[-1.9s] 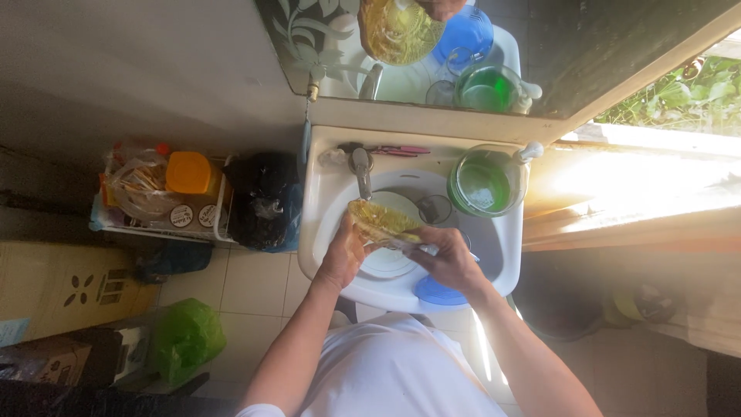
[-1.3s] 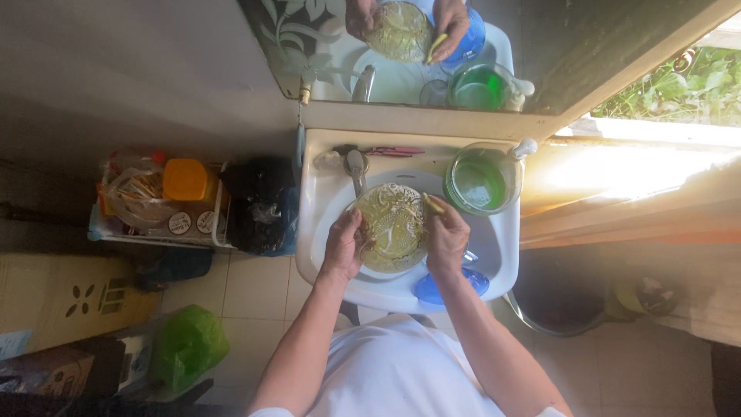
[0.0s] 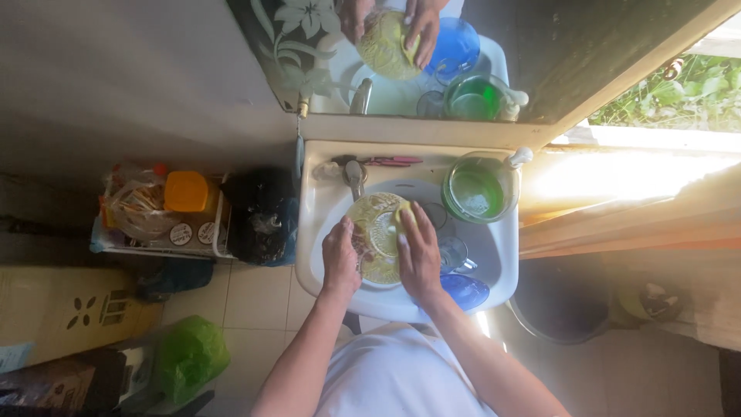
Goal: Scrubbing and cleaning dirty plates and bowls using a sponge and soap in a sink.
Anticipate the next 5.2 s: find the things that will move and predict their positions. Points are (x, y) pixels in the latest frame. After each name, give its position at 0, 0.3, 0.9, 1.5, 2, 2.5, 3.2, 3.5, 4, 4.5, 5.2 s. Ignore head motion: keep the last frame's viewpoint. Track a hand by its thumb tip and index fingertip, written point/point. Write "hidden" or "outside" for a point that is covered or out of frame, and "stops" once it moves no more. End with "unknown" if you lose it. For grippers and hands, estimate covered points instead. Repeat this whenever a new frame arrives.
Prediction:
patterned glass bowl: (381, 236) (391, 220) (383, 235) (375, 239) (386, 245) (387, 263) (424, 279) (421, 284) (425, 282) (434, 289) (447, 288)
yellow sponge: (403, 212) (363, 209) (405, 198) (378, 234) (409, 225) (383, 222) hidden hidden hidden hidden (441, 264)
left hand: (346, 219)/(359, 215) (345, 216)/(360, 210) (350, 219)/(364, 215) (357, 224)/(367, 220) (370, 239)/(371, 230) (373, 239)/(380, 229) (403, 287)/(420, 265) (409, 292)/(427, 272) (410, 293)/(415, 267) (422, 298)/(421, 271) (437, 307)/(434, 263)
right hand: (399, 238)/(401, 211) (367, 256)/(359, 231) (408, 213)/(408, 193) (388, 271)/(376, 242) (414, 230)/(411, 215) (401, 237)/(387, 224) (440, 276)/(419, 261) (438, 282)/(421, 267) (434, 285)/(420, 265) (441, 288)/(423, 268) (461, 281)/(438, 268)

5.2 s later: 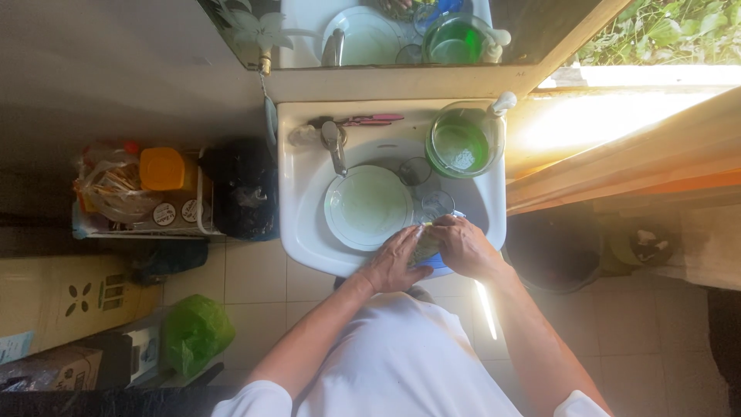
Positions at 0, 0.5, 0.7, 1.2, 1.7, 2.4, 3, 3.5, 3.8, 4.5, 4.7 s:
patterned glass bowl: (425, 244) (404, 248) (396, 254) (394, 269) stops
yellow sponge: (427, 227) (413, 219) (407, 216) (394, 209) (369, 209) (379, 211) (374, 206) (373, 200) (378, 193) hidden hidden
white deep plate: (368, 207) (368, 207) (368, 207) (368, 207) (365, 213) (359, 208) (343, 207) (353, 217) (369, 220) (394, 213) (386, 214)
left hand: (426, 269)/(420, 226) (413, 245)/(415, 227) (404, 232)/(403, 209) (356, 213)/(348, 200) (330, 211)/(323, 204) (336, 212)/(321, 203) (320, 216)/(317, 202) (329, 227)/(331, 227) (343, 228)/(344, 226) (360, 211)/(365, 207) (351, 211)/(357, 212)
right hand: (448, 242)/(424, 231) (427, 228)/(414, 216) (419, 222)/(408, 210) (401, 215)/(392, 206) (376, 214)/(368, 209) (385, 218)/(378, 212) (383, 215)/(373, 204) (383, 213)/(370, 197) (389, 208)/(374, 189) (368, 241)/(368, 205) (384, 229)/(375, 198)

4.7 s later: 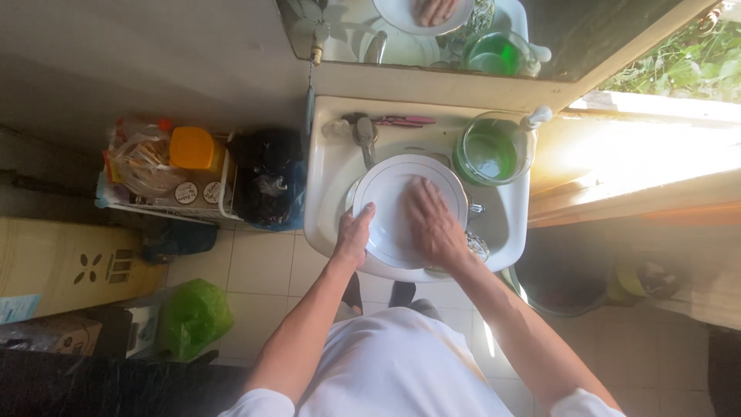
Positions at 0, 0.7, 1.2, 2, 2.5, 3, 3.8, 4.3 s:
white deep plate: (409, 211) (390, 190) (403, 192) (398, 202) (400, 186) (398, 179) (389, 180) (388, 183)
left hand: (372, 205)/(377, 208) (344, 183)/(350, 183) (355, 189)/(362, 188) (353, 190)/(364, 190) (349, 185)/(361, 189) (363, 194)/(370, 189) (352, 192)/(369, 188) (351, 191)/(365, 185)
right hand: (405, 225)/(400, 194) (378, 240)/(384, 197) (389, 208)/(392, 170) (418, 187)/(391, 155) (371, 257)/(371, 213) (408, 235)/(396, 209) (419, 236)/(396, 208) (420, 230)/(396, 205)

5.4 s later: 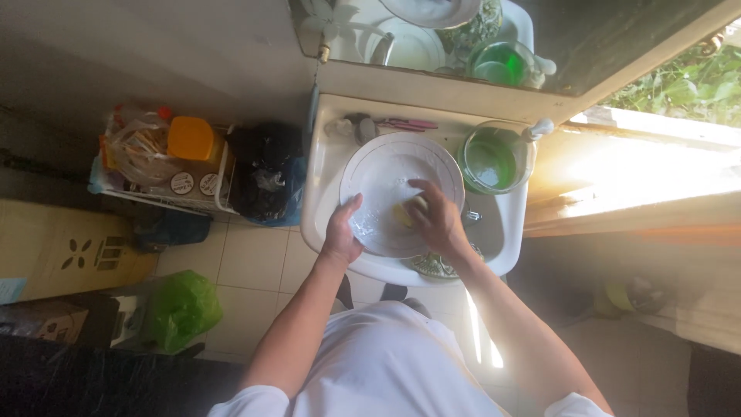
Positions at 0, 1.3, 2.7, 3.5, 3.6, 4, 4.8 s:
yellow sponge: (408, 212) hidden hidden (394, 162) (416, 164) (373, 173) (417, 212)
white deep plate: (401, 195) (395, 183) (396, 206) (397, 213) (394, 211) (401, 206) (391, 188)
left hand: (356, 198)/(367, 193) (359, 200)/(369, 199) (354, 191)/(358, 186) (373, 197)/(380, 191) (364, 193)/(372, 192) (370, 193)/(378, 195) (341, 177)/(352, 172)
right hand: (408, 209)/(404, 189) (399, 245)/(374, 217) (437, 198)/(437, 181) (391, 195)/(392, 160) (410, 190)/(419, 159) (368, 207)/(376, 170) (402, 249)/(414, 211)

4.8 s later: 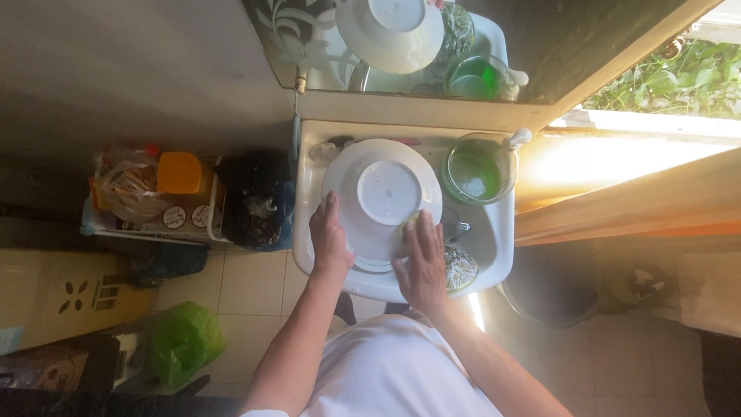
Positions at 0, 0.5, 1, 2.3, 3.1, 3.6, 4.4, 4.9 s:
yellow sponge: (409, 225) (379, 174) (367, 190) (394, 245) hidden hidden hidden hidden
white deep plate: (381, 202) (387, 218) (384, 215) (378, 210) (387, 201) (391, 201) (386, 224) (390, 221)
left hand: (330, 195)/(341, 188) (347, 200)/(357, 208) (340, 204)/(354, 203) (326, 200)/(337, 193) (343, 206)/(357, 196) (362, 213)/(355, 200) (366, 211)/(363, 200) (358, 202)/(356, 183)
right hand: (396, 262)/(405, 224) (379, 194)/(385, 161) (383, 220)/(374, 185) (392, 245)/(399, 216) (420, 228)/(406, 199) (433, 214)/(431, 196) (411, 205)/(411, 193) (421, 207)/(419, 194)

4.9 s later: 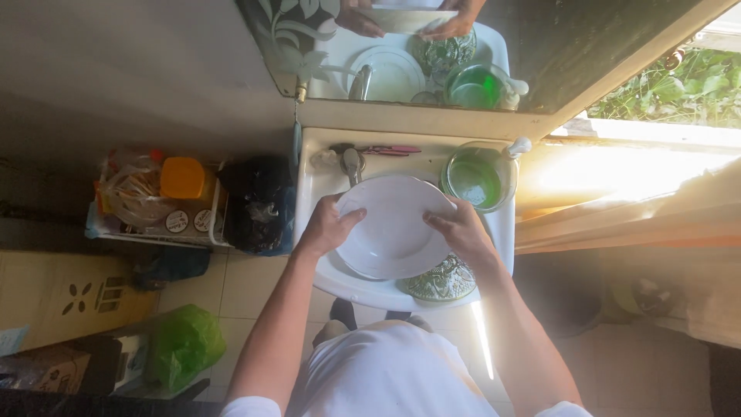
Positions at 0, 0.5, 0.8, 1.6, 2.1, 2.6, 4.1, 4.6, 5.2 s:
white deep plate: (394, 227) (397, 232) (395, 227) (394, 231) (396, 239) (389, 211) (390, 194) (392, 202) (387, 210)
left hand: (362, 207)/(360, 188) (374, 223)/(370, 206) (363, 212)/(363, 199) (365, 220)/(368, 209) (370, 226)/(372, 216) (346, 205)/(350, 204) (357, 218)/(366, 209) (355, 222)/(368, 215) (352, 227)/(367, 221)
right hand: (425, 214)/(423, 200) (423, 220)/(421, 207) (426, 214)/(426, 200) (424, 216)/(423, 205) (421, 196)/(421, 179) (373, 272)/(375, 224) (399, 250)/(375, 223) (393, 255)/(374, 230) (397, 266)/(369, 241)

